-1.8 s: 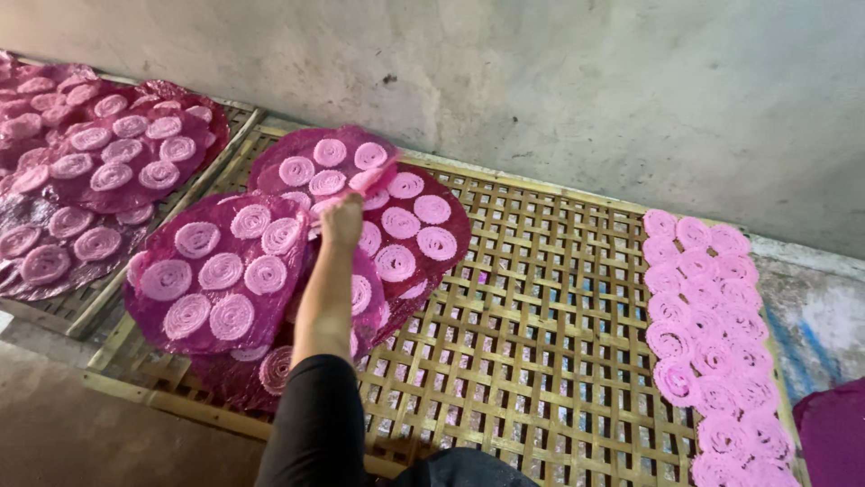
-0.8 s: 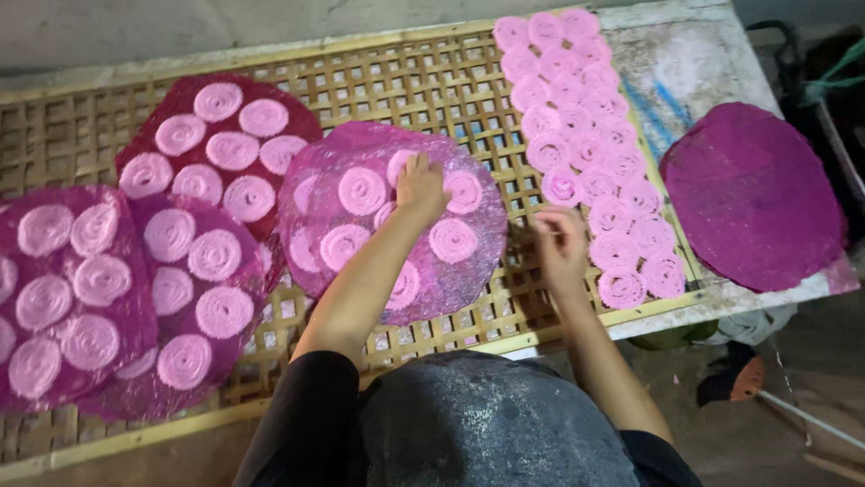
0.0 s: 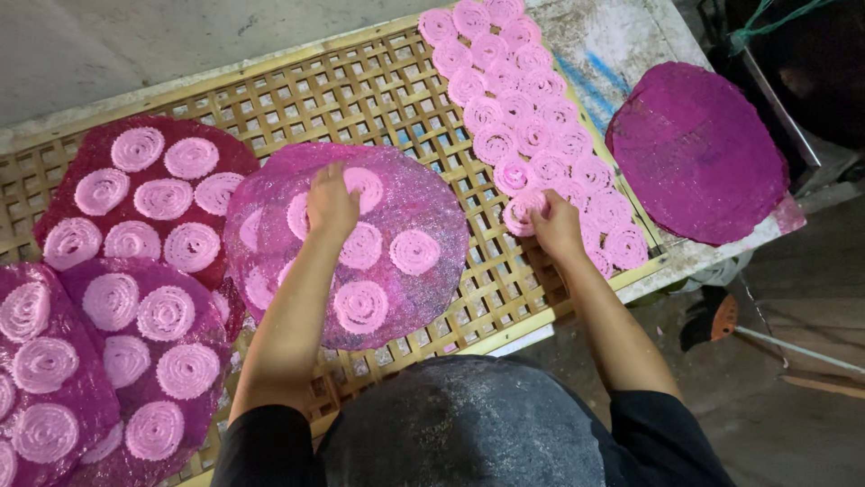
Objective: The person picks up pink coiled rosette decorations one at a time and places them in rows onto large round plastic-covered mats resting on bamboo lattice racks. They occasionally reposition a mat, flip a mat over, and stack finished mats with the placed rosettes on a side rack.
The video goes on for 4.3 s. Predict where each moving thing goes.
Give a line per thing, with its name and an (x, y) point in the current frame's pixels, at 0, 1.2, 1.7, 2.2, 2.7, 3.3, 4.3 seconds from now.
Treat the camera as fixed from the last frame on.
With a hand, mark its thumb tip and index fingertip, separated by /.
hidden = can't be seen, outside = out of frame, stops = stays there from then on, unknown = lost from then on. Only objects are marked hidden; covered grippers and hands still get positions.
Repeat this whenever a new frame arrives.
pink coiled rosette: (359, 189) (548, 242) stops
pink coiled rosette: (414, 252) (438, 264) (556, 285) (559, 275) stops
pink coiled rosette: (359, 245) (359, 245) (369, 245) (435, 243) (414, 29) stops
pink coiled rosette: (303, 214) (303, 214) (303, 214) (303, 214) (323, 199) (325, 159) (422, 59)
pink coiled rosette: (289, 275) (289, 275) (289, 275) (289, 275) (289, 275) (289, 275) (332, 256)
left hand: (358, 191)/(339, 164) (450, 278)/(446, 266) (379, 247)/(366, 217) (423, 248)/(418, 238) (313, 196)/(294, 175) (322, 147)/(314, 139) (327, 251)/(322, 248)
right hand: (530, 211)/(534, 200) (519, 271)/(519, 260) (556, 289)/(558, 266) (463, 237)/(447, 241) (401, 20)/(396, 11) (356, 83)/(355, 92) (370, 136)/(366, 145)

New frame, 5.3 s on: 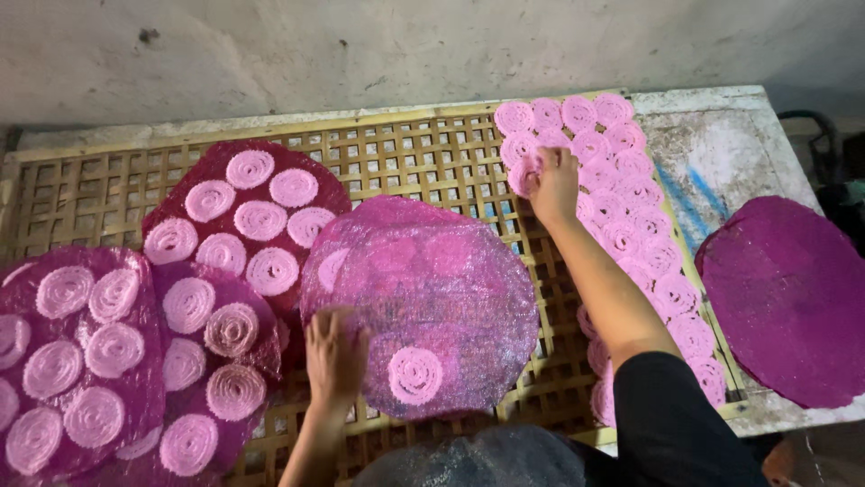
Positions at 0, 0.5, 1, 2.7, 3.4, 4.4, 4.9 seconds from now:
purple round mesh mat: (426, 318) (442, 317) (422, 324) (805, 311) stops
pink coiled rosette: (415, 375) (420, 375) (481, 266) (541, 213) stops
pink coiled rosette: hidden hidden hidden (454, 251) (547, 250) stops
pink coiled rosette: hidden hidden hidden (466, 314) (467, 314) (509, 318) (551, 286)
left hand: (363, 331)/(350, 314) (352, 362)/(324, 332) (351, 363)/(320, 331) (445, 266)/(432, 245) (469, 313)/(463, 283) (506, 344)/(502, 325) (391, 262)/(375, 236)
right hand: (531, 175)/(536, 152) (426, 418)/(412, 401) (504, 262)/(492, 259) (798, 330)/(824, 324) (542, 259)/(533, 258) (525, 299)/(511, 312) (557, 298)/(566, 271)

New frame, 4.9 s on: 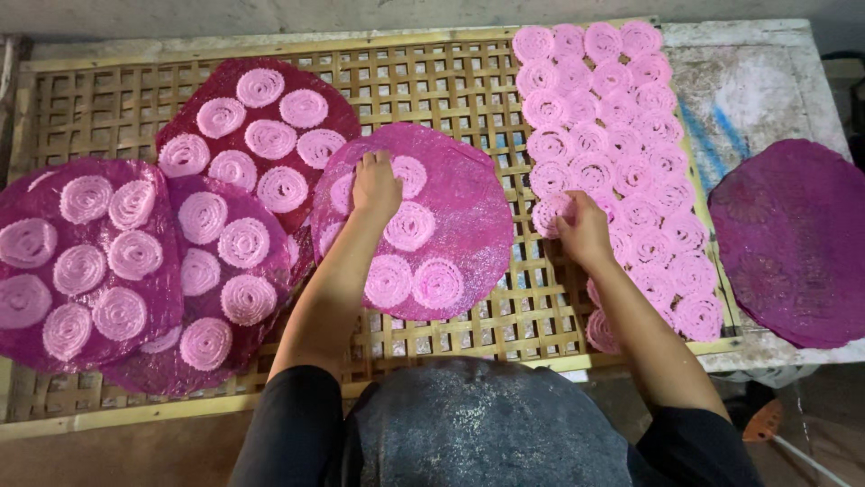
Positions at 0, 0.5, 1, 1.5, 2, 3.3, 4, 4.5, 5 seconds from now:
magenta round mesh mat: (412, 221) (412, 221) (412, 221) (412, 221) (412, 221) (412, 221) (441, 223) (402, 195) (406, 192)
pink coiled rosette: (404, 176) (454, 187) (556, 252) (563, 245) stops
pink coiled rosette: (408, 225) (408, 225) (408, 225) (419, 242) (492, 294) (572, 285) (572, 285) hidden hidden
pink coiled rosette: (437, 284) (437, 284) (437, 284) (437, 284) (452, 304) (572, 341) hidden hidden hidden
pink coiled rosette: (347, 193) (347, 193) (347, 193) (347, 193) (347, 193) (347, 193) (385, 180) (503, 41) (492, 33)
left hand: (401, 180)/(386, 155) (461, 209)/(459, 192) (399, 230)/(395, 202) (413, 234)/(405, 219) (464, 316)/(462, 289) (365, 296)/(354, 275) (349, 205)/(355, 194) (299, 183)/(304, 174) (306, 198)/(304, 192)
right hand: (557, 220)/(567, 194) (511, 211)/(499, 208) (559, 263)/(565, 241) (508, 272)/(511, 250) (506, 286)/(498, 277) (581, 352)/(596, 326) (378, 193)/(383, 184) (489, 17)/(494, 5) (481, 23)/outside

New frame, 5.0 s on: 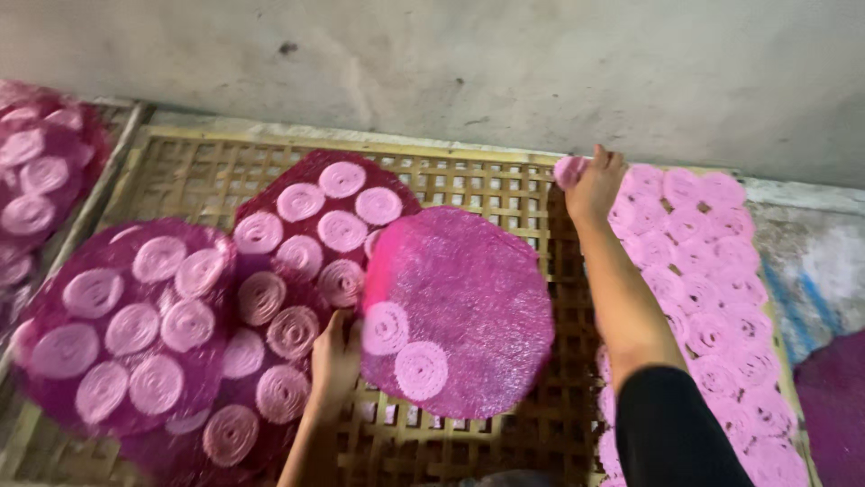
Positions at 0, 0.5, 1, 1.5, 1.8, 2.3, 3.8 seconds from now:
magenta round mesh mat: (457, 311) (477, 314) (433, 301) (431, 299) (436, 292) (433, 291) (471, 330)
pink coiled rosette: (384, 327) (464, 313) (562, 254) (586, 252) (616, 221) (568, 203) (576, 221)
left hand: (358, 322)/(357, 312) (419, 304)/(420, 304) (368, 333)/(356, 329) (381, 349)/(351, 327) (382, 358)/(347, 336) (387, 354)/(373, 335) (466, 369)/(469, 343)
right hand: (566, 172)/(587, 148) (473, 306)/(467, 292) (556, 240)/(552, 230) (597, 243)/(599, 226) (620, 221)/(628, 204) (573, 203)/(587, 180) (486, 393)/(490, 325)

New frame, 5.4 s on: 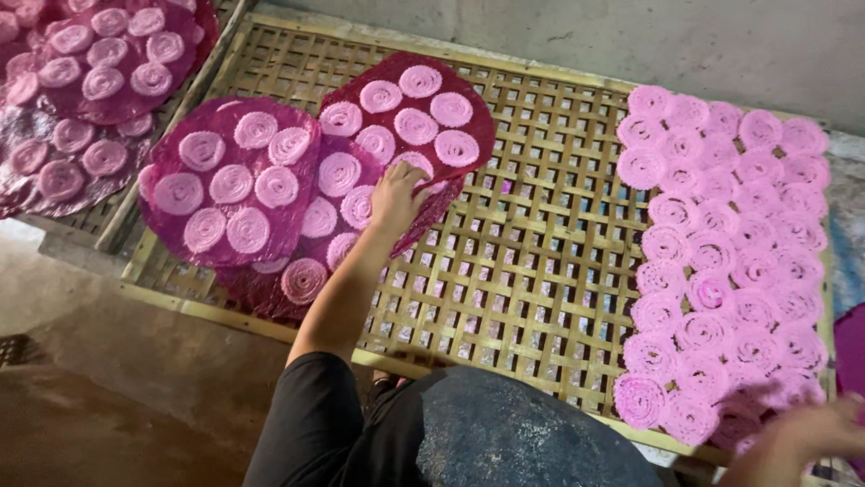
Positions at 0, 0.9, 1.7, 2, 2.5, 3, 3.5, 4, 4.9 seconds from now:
dark red round mesh mat: (406, 133) (477, 229) stops
pink coiled rosette: hidden (534, 248) (620, 201) stops
pink coiled rosette: (451, 110) (451, 110) (541, 207) (576, 218) (612, 234) (618, 238) stops
pink coiled rosette: (420, 81) (420, 81) (420, 81) (420, 81) (507, 170) (581, 255) (604, 272) (613, 276) (613, 276)
pink coiled rosette: (415, 126) (415, 126) (415, 126) (415, 126) (415, 126) (415, 126) (503, 229) (567, 311) (607, 320)
pink coiled rosette: (411, 168) (411, 168) (411, 168) (411, 168) (411, 168) (411, 168) (411, 168) (515, 286) (575, 356)
pink coiled rosette: (374, 143) (374, 143) (374, 143) (374, 143) (374, 143) (374, 143) (374, 143) (374, 143) (454, 240)
left hand: (427, 192)/(423, 178) (493, 214)/(495, 201) (531, 197)/(532, 181) (569, 216)/(571, 206) (502, 173)/(495, 147) (547, 249)/(552, 221) (496, 225)/(499, 207) (516, 288)/(528, 261) (466, 262)/(467, 229)

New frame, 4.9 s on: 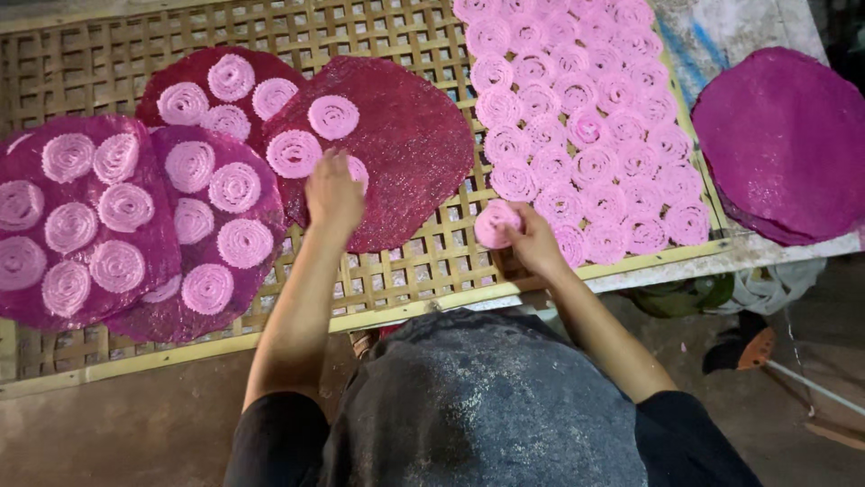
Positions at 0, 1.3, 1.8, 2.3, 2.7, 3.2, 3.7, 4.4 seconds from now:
dark red round mesh mat: (370, 153) (370, 153) (370, 153) (388, 165) (382, 163) (383, 163) (387, 160) (379, 160)
pink coiled rosette: (497, 223) (517, 217) (517, 217) hidden hidden hidden hidden hidden
pink coiled rosette: (350, 174) (464, 248) (509, 252) hidden hidden hidden hidden hidden
pink coiled rosette: (333, 116) (333, 116) (333, 116) (342, 125) (406, 22) outside outside outside
pink coiled rosette: (293, 153) (293, 153) (293, 153) (293, 153) (293, 153) (293, 153) (293, 153) outside
left hand: (363, 183)/(348, 150) (459, 284)/(452, 250) (384, 238)/(381, 217) (283, 149)/(260, 133) (279, 120)/(273, 119) (272, 118)/(264, 110) (283, 105)/(293, 113) (268, 123)/(276, 125)
right hand: (501, 226)/(502, 208) (481, 241)/(465, 237) (510, 249)/(515, 216) (327, 127)/(330, 123) outside outside (354, 33)/(358, 41) outside

